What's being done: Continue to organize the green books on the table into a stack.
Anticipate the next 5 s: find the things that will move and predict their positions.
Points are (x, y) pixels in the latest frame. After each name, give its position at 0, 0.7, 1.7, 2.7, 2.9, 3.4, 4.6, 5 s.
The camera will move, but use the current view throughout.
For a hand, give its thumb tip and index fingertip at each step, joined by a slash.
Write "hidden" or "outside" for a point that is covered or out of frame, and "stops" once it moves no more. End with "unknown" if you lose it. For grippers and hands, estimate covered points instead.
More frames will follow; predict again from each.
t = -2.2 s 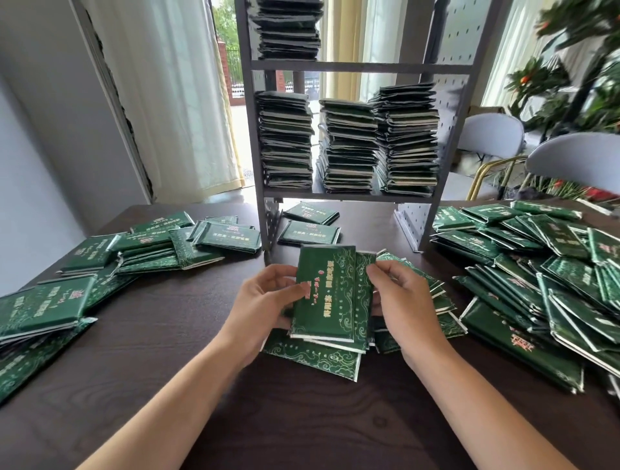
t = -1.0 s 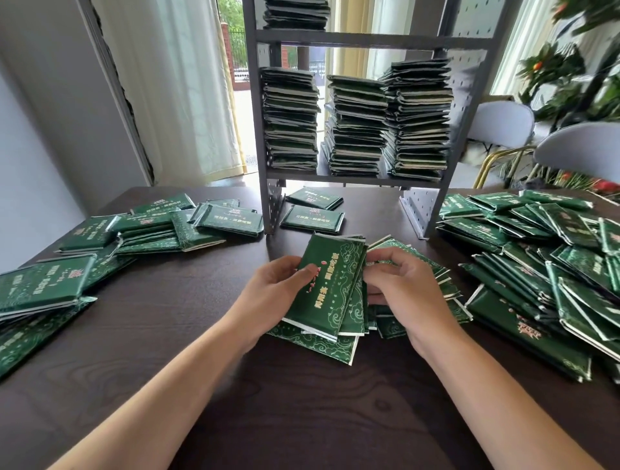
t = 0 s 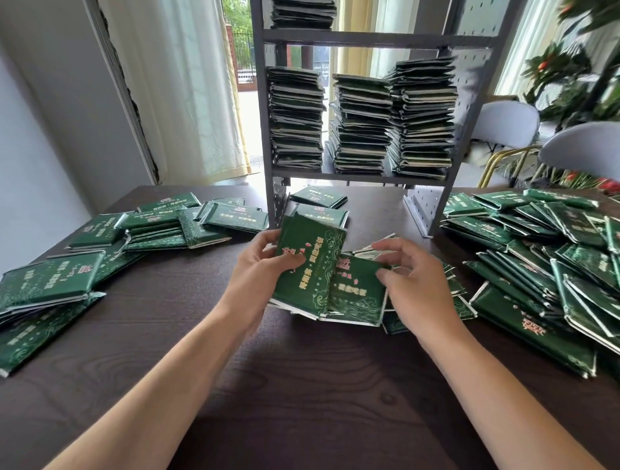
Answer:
stack of green books: (307, 265) (323, 295) (294, 278) (302, 277) (300, 271) (314, 282) (310, 271) (323, 282)
green book with gold lettering: hidden (373, 300) (343, 277) (339, 247) (342, 245) hidden hidden hidden
green book with gold lettering: hidden hidden hidden hidden hidden (362, 283) (349, 243) hidden
left hand: (302, 259)/(299, 238) (325, 292)/(323, 260) (290, 274)/(291, 255) (303, 268)/(313, 249) (301, 266)/(303, 235) (327, 286)/(320, 253) (318, 272)/(297, 231) (333, 304)/(317, 239)
right hand: (379, 273)/(368, 248) (381, 260)/(371, 231) (331, 292)/(340, 270) (353, 300)/(344, 265) (344, 290)/(336, 266) (337, 294)/(353, 257) (343, 287)/(349, 238) (342, 298)/(331, 246)

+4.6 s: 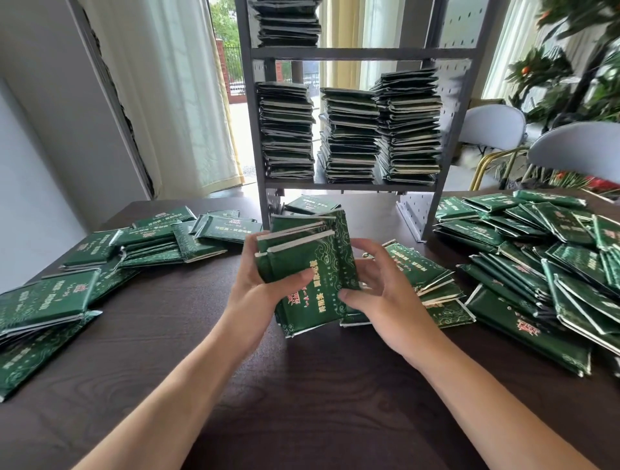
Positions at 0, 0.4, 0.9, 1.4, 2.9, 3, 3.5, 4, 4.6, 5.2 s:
stack of green books: (305, 281) (319, 291) (309, 291) (302, 288) (328, 282) (330, 281) (324, 284) (322, 285) (317, 294) (327, 277)
green book with gold lettering: hidden (372, 275) (363, 284) (358, 278) hidden hidden hidden hidden hidden hidden
green book with red logo: hidden hidden hidden hidden hidden hidden (369, 279) (373, 261) (338, 280) (339, 279)
left hand: (312, 282)/(291, 242) (329, 313)/(311, 249) (319, 306)/(311, 263) (309, 293)/(291, 255) (327, 306)/(307, 238) (326, 300)/(295, 235) (312, 286)/(301, 232) (305, 280)/(312, 253) (313, 278)/(310, 249) (331, 288)/(283, 211)
right hand: (339, 295)/(342, 246) (338, 306)/(325, 255) (347, 298)/(373, 261) (367, 275)/(374, 236) (358, 294)/(348, 237) (377, 286)/(364, 245) (367, 298)/(375, 257) (377, 268)/(378, 254) (318, 295)/(318, 267) (341, 284)/(364, 221)

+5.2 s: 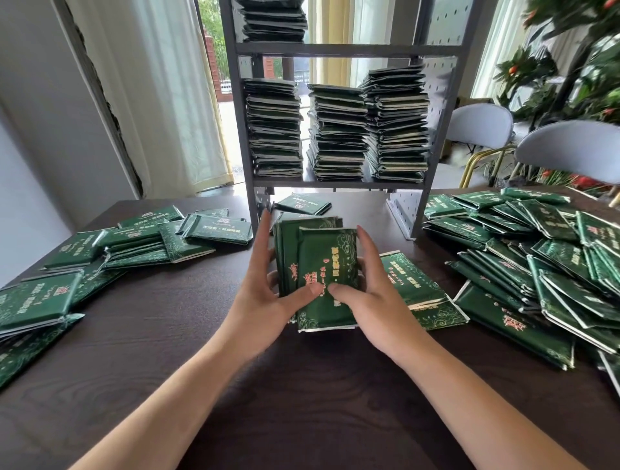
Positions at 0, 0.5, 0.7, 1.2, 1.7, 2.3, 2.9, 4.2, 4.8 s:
stack of green books: (315, 276) (323, 284) (324, 284) (324, 286) (318, 291) (319, 291) (320, 290) (315, 277) (315, 283)
green book with red logo: (326, 278) (330, 290) (331, 293) hidden hidden hidden hidden hidden hidden
green book with gold lettering: (407, 279) (407, 279) (407, 279) (407, 279) (407, 279) (380, 280) (353, 266) (327, 268) hidden
left hand: (318, 287)/(270, 210) (314, 304)/(293, 225) (312, 304)/(288, 225) (329, 300)/(284, 219) (313, 283)/(287, 226) (315, 279)/(292, 237) (315, 278)/(291, 237) (319, 295)/(260, 213) (318, 297)/(283, 231)
right hand: (329, 283)/(352, 219) (334, 297)/(349, 221) (333, 299)/(350, 221) (340, 285)/(351, 219) (358, 269)/(354, 248) (359, 295)/(365, 267) (363, 254)/(355, 253) (336, 293)/(347, 223) (349, 280)/(344, 234)

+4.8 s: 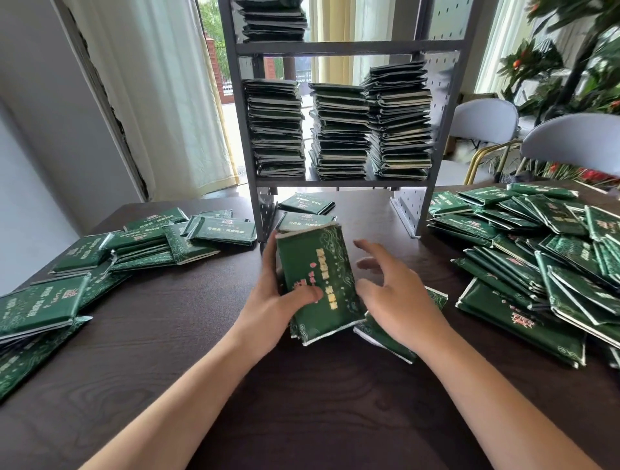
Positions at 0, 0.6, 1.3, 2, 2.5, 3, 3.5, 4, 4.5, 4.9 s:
stack of green books: (320, 283) (320, 287) (295, 271) (323, 296) (330, 316) (332, 288) (333, 293) (332, 296) (353, 293) (407, 313)
green book with red logo: (395, 329) (396, 332) (367, 293) (367, 266) (353, 315) (347, 286) hidden hidden hidden hidden
left hand: (323, 296)/(287, 231) (317, 288)/(306, 250) (295, 271)/(267, 230) (323, 292)/(313, 245) (341, 298)/(334, 254) (330, 296)/(301, 230) (338, 324)/(282, 224) (338, 333)/(300, 249) (349, 295)/(306, 217) (406, 300)/(384, 272)
right hand: (354, 279)/(349, 233) (385, 301)/(375, 266) (398, 273)/(381, 260) (394, 266)/(382, 248) (362, 288)/(330, 241) (349, 242)/(367, 212) (351, 313)/(350, 228) (347, 319)/(339, 236) (368, 287)/(370, 226) (449, 282)/(440, 264)

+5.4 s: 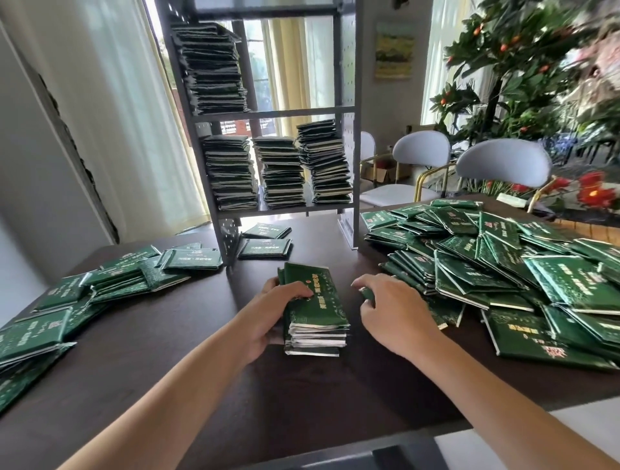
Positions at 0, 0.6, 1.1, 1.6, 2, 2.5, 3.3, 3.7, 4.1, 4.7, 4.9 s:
stack of green books: (315, 306) (307, 308) (301, 314) (303, 312) (314, 309) (314, 308) (315, 309) (315, 310) (313, 312) (318, 309) (313, 308)
green book with gold lettering: (370, 295) (353, 288) (307, 291) (309, 293) (319, 294) hidden hidden hidden hidden hidden hidden
pair of green books: (442, 310) (442, 310) (442, 310) (442, 310) (442, 310) (407, 302) (382, 306) (380, 324) (358, 289) (323, 292) (316, 291)
left hand: (312, 294)/(304, 288) (304, 294)/(294, 287) (283, 269)/(300, 282) (293, 279)/(270, 261) (300, 285)/(280, 253) (302, 289)/(297, 265) (311, 293)/(295, 262) (307, 295)/(292, 265) (305, 283)/(291, 259) (298, 284)/(299, 260) (301, 291)/(306, 272)
right hand: (368, 302)/(352, 281) (363, 294)/(356, 283) (312, 275)/(303, 235) (314, 285)/(311, 268) (349, 275)/(340, 271) (351, 312)/(347, 285) (361, 303)/(363, 282) (354, 301)/(353, 284) (345, 264)/(339, 255) (321, 275)/(315, 276) (313, 283)/(311, 267)

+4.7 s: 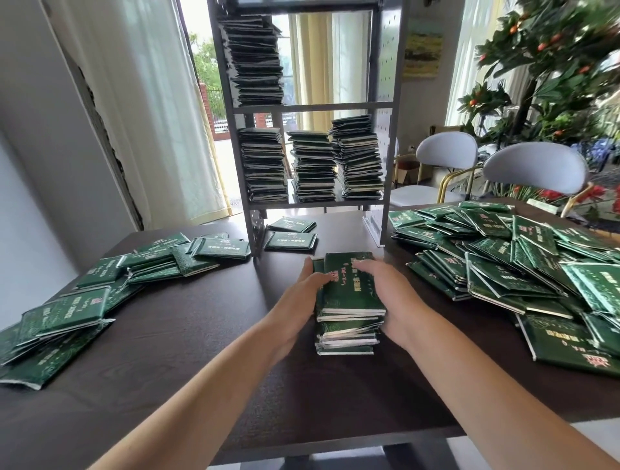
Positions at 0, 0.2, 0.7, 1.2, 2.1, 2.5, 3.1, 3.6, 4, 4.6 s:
stack of green books: (348, 302) (343, 300) (369, 280) (367, 281) (366, 283) (356, 290) (334, 306) stops
green book with white edges: (292, 225) (292, 225) (292, 225) (297, 221) (311, 242) (294, 279) (275, 315) (262, 273) (302, 258) (323, 274)
green book with white edges: (291, 241) (291, 241) (291, 241) (291, 241) (284, 257) (246, 293) (199, 328) (204, 351) stops
left hand: (330, 276)/(330, 253) (332, 283)/(339, 264) (360, 263)/(367, 246) (324, 242)/(318, 230) (333, 269)/(332, 246) (307, 307)/(307, 284) (296, 333)/(294, 297) (261, 269)/(270, 254) (281, 253)/(269, 251) (323, 261)/(325, 239)
right hand: (352, 269)/(345, 269) (344, 276)/(341, 261) (367, 258)/(365, 238) (365, 256)/(363, 242) (365, 260)/(363, 246) (350, 266)/(347, 257) (330, 281)/(328, 273) (332, 279)/(331, 273) (334, 276)/(333, 273) (352, 259)/(339, 270)

